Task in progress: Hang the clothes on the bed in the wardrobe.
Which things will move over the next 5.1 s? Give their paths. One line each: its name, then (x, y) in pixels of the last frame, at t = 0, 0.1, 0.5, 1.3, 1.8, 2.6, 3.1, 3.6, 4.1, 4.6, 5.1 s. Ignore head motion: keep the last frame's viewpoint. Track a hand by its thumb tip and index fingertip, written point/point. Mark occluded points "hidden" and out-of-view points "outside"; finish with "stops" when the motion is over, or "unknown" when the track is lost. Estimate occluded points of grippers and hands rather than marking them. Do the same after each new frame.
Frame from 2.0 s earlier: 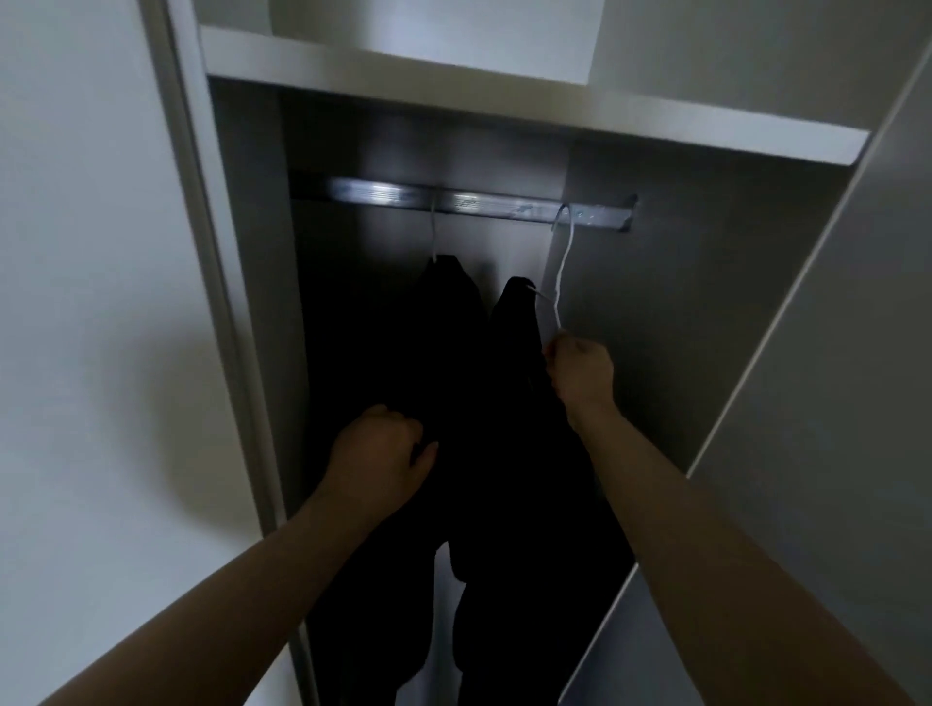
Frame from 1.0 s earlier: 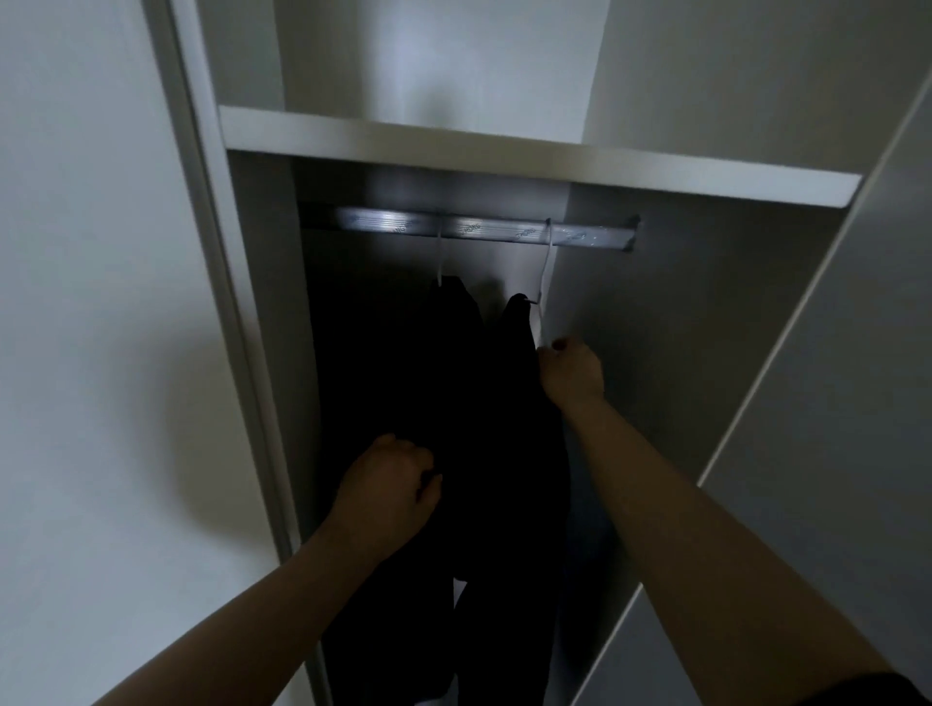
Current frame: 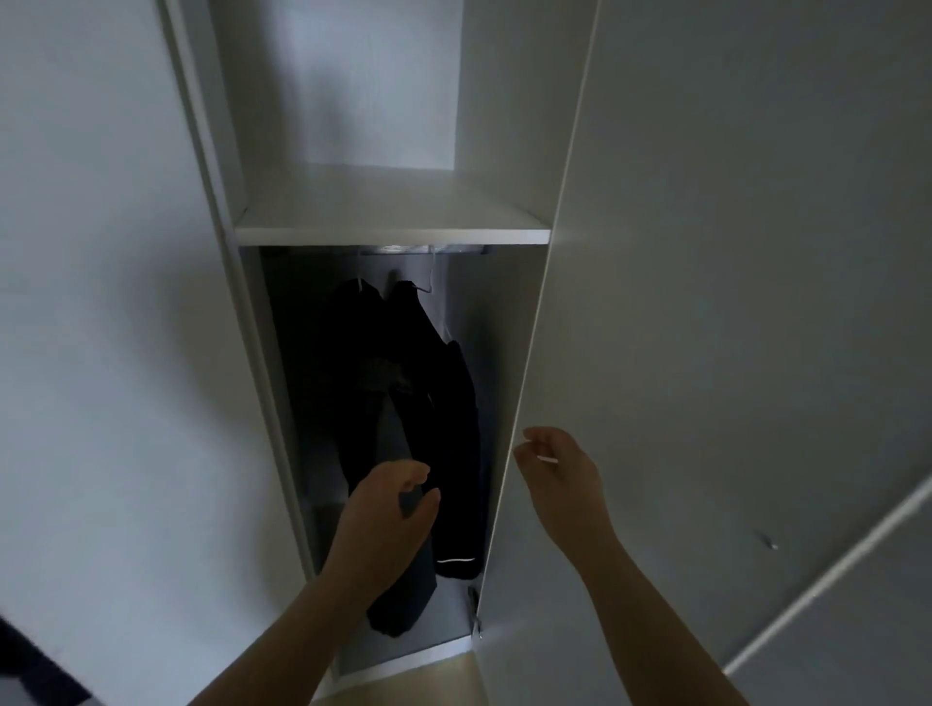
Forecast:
white wardrobe door with black knob (single door): (699, 335) (699, 335) (699, 335) (704, 392) (627, 392) (469, 281) (433, 249) (385, 269) stops
white wardrobe door with black knob (double-door leaf): (124, 349) (124, 349) (124, 349) (124, 349) (124, 349) (124, 349) (124, 349) (124, 349) (124, 349) (124, 349) (98, 250)
left hand: (434, 488)/(427, 464) (458, 518)/(450, 491) (546, 611)/(534, 571) (580, 696)/(593, 679) (437, 665)/(436, 620) (141, 545)/(144, 515) (116, 502)/(112, 482) (34, 516)/(32, 496) outside outside outside
right hand: (524, 448)/(523, 435) (556, 472)/(555, 459) (697, 587)/(692, 559) (846, 636)/(869, 590) (641, 633)/(631, 580) (299, 431)/(294, 435) (276, 360)/(281, 364) (277, 368)/(288, 352) outside/(9, 430) outside outside

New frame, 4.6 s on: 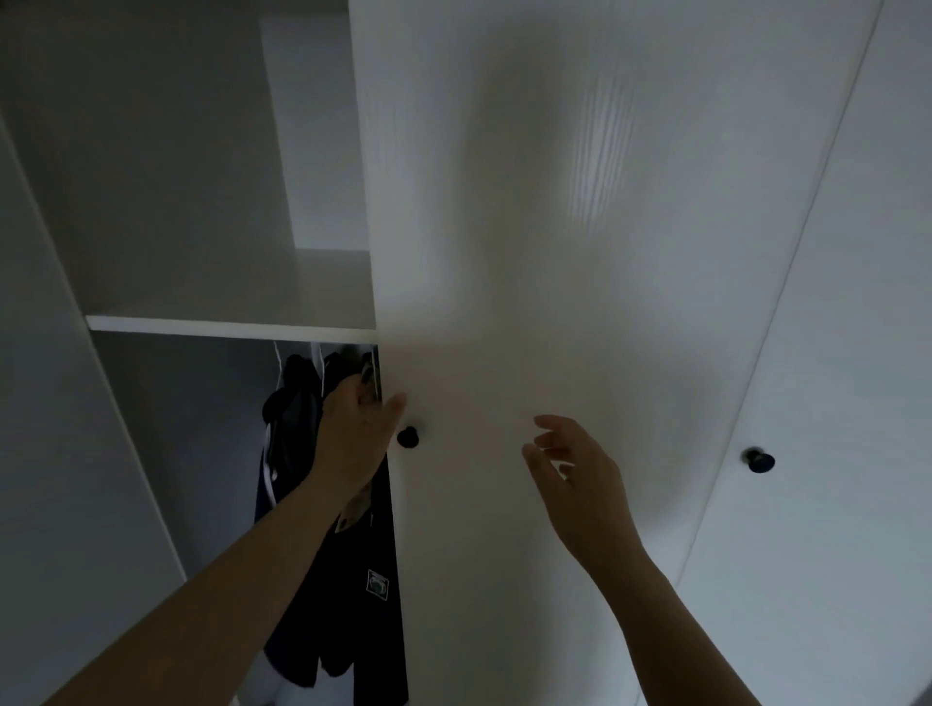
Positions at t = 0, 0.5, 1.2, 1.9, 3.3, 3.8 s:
white wardrobe door with black knob (double-door leaf): (568, 349) (560, 339) (540, 388) (779, 476) hidden hidden
left hand: (402, 393)/(389, 388) (405, 380)/(400, 372) (407, 531)/(370, 545) (509, 662)/(528, 670) unknown
right hand: (528, 446)/(531, 418) (496, 348)/(509, 318) (321, 286)/(508, 179) (763, 491)/(870, 277) unknown

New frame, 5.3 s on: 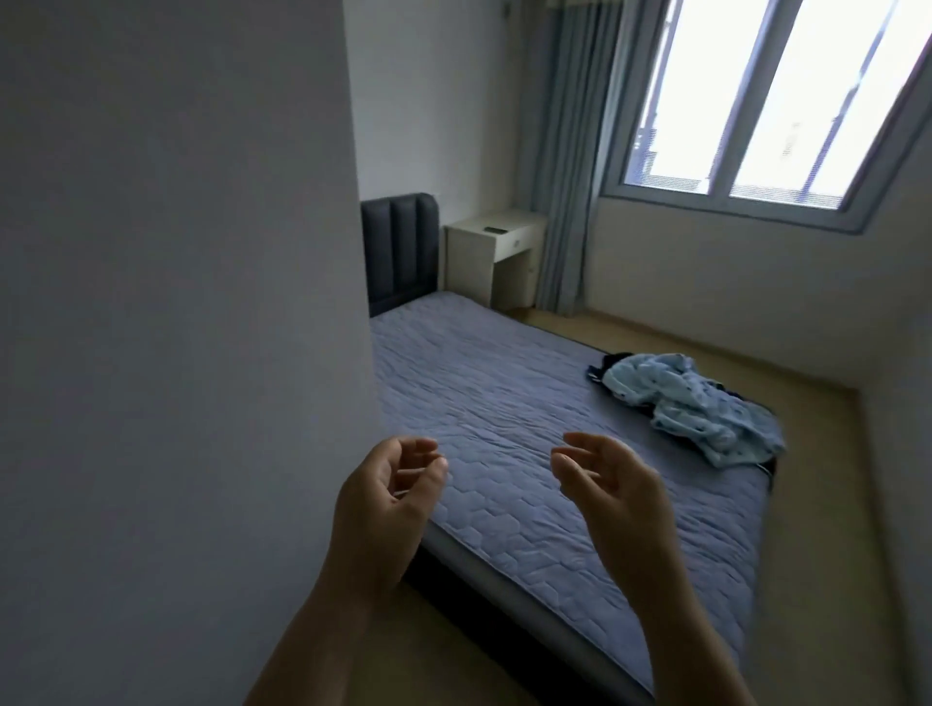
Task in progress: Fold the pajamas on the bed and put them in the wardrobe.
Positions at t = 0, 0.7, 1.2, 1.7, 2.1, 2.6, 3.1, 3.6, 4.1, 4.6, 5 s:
left hand: (441, 463)/(439, 451) outside outside outside outside outside outside outside (905, 297)/(906, 295) (861, 298)/(859, 298) (853, 304)/(852, 302)
right hand: (553, 462)/(559, 439) outside outside outside outside outside outside outside outside/(929, 294) (868, 293)/(862, 293) (849, 298)/(846, 296)

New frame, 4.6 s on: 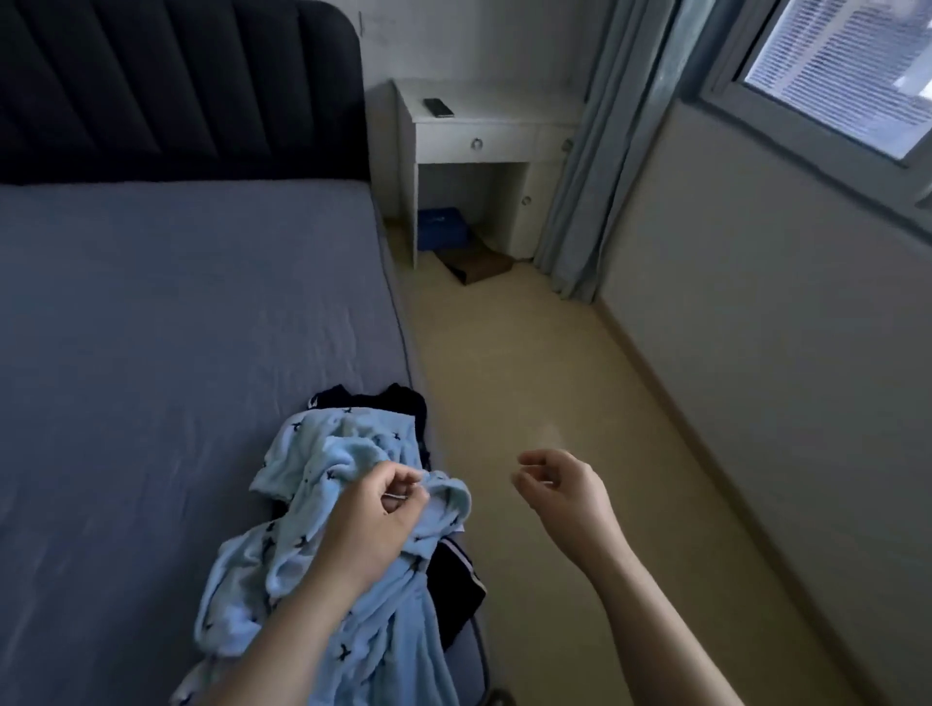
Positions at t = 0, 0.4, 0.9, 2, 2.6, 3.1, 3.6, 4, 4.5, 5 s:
light blue patterned pajama top: (364, 611) (364, 611) (364, 611) (368, 610) (379, 589) (373, 567) (338, 575) (334, 577) (312, 456) (311, 349)
left hand: (425, 485)/(426, 479) (427, 481)/(428, 475) (392, 483)/(392, 477) (342, 509)/(337, 510) (330, 455)/(313, 478) (340, 446)/(315, 463) (317, 434)/(292, 422) (300, 438)/(274, 419) (195, 373)/(175, 366) (248, 198)/(243, 229)
right hand: (520, 471)/(519, 459) (505, 449)/(499, 441) (472, 445)/(466, 440) (366, 455)/(372, 435) (379, 434)/(374, 439) (388, 417)/(379, 421) (313, 393)/(326, 410) (266, 407)/(271, 403) (233, 245)/(220, 250) (251, 48)/(238, 36)

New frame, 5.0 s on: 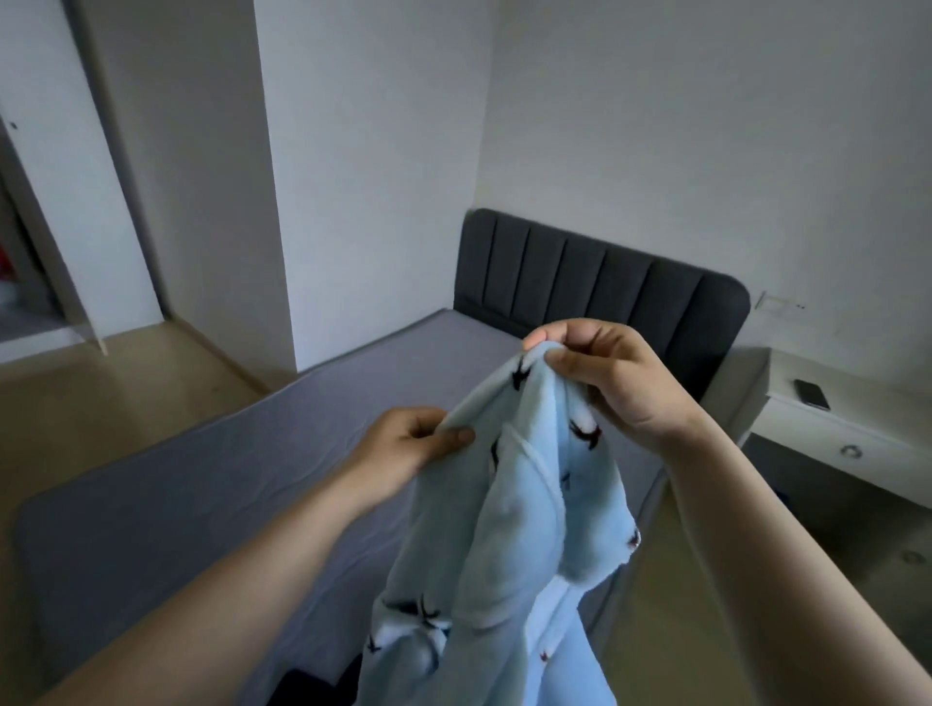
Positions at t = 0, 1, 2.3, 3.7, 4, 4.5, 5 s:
light blue patterned pajama top: (495, 546) (562, 512) outside outside outside (34, 404) (136, 498)
left hand: (477, 435)/(469, 447) (512, 465)/(490, 457) (34, 430)/(38, 456) (83, 320)/(47, 346) (73, 292)/(47, 312) (112, 322)/(89, 339) (185, 457)/(166, 464)
right hand: (540, 357)/(525, 353) (567, 305)/(577, 330) (80, 474)/(107, 452) (146, 382)/(169, 363) (110, 330)/(90, 332) (142, 327)/(125, 340) (197, 471)/(183, 475)

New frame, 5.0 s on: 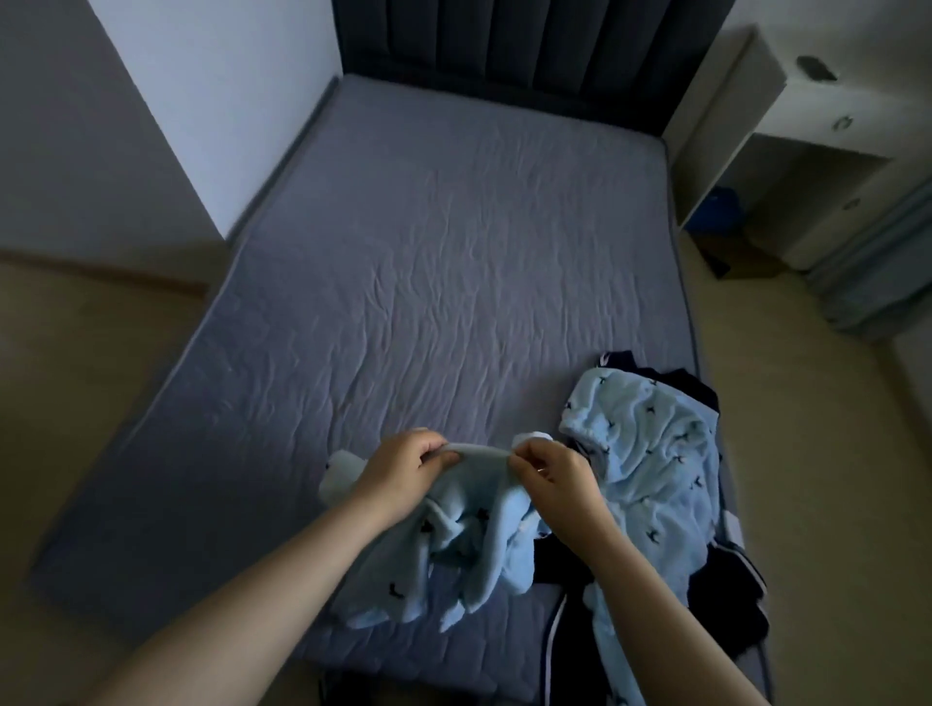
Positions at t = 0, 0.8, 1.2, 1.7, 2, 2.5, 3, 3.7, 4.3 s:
light blue patterned pajama top: (451, 531) (432, 564) (424, 571) (426, 587) (419, 575) (418, 522) (466, 395) outside (583, 186)
left hand: (455, 453)/(438, 474) (393, 521)/(392, 523) (382, 503)/(373, 488) (390, 516)/(367, 524) (386, 502)/(384, 496) (404, 472)/(400, 446) (451, 298)/(429, 283) outside outside
right hand: (513, 460)/(513, 475) (468, 531)/(467, 540) (430, 519)/(440, 532) (394, 544)/(425, 546) (391, 541)/(422, 529) (439, 471)/(464, 464) (528, 294)/(570, 289) outside outside

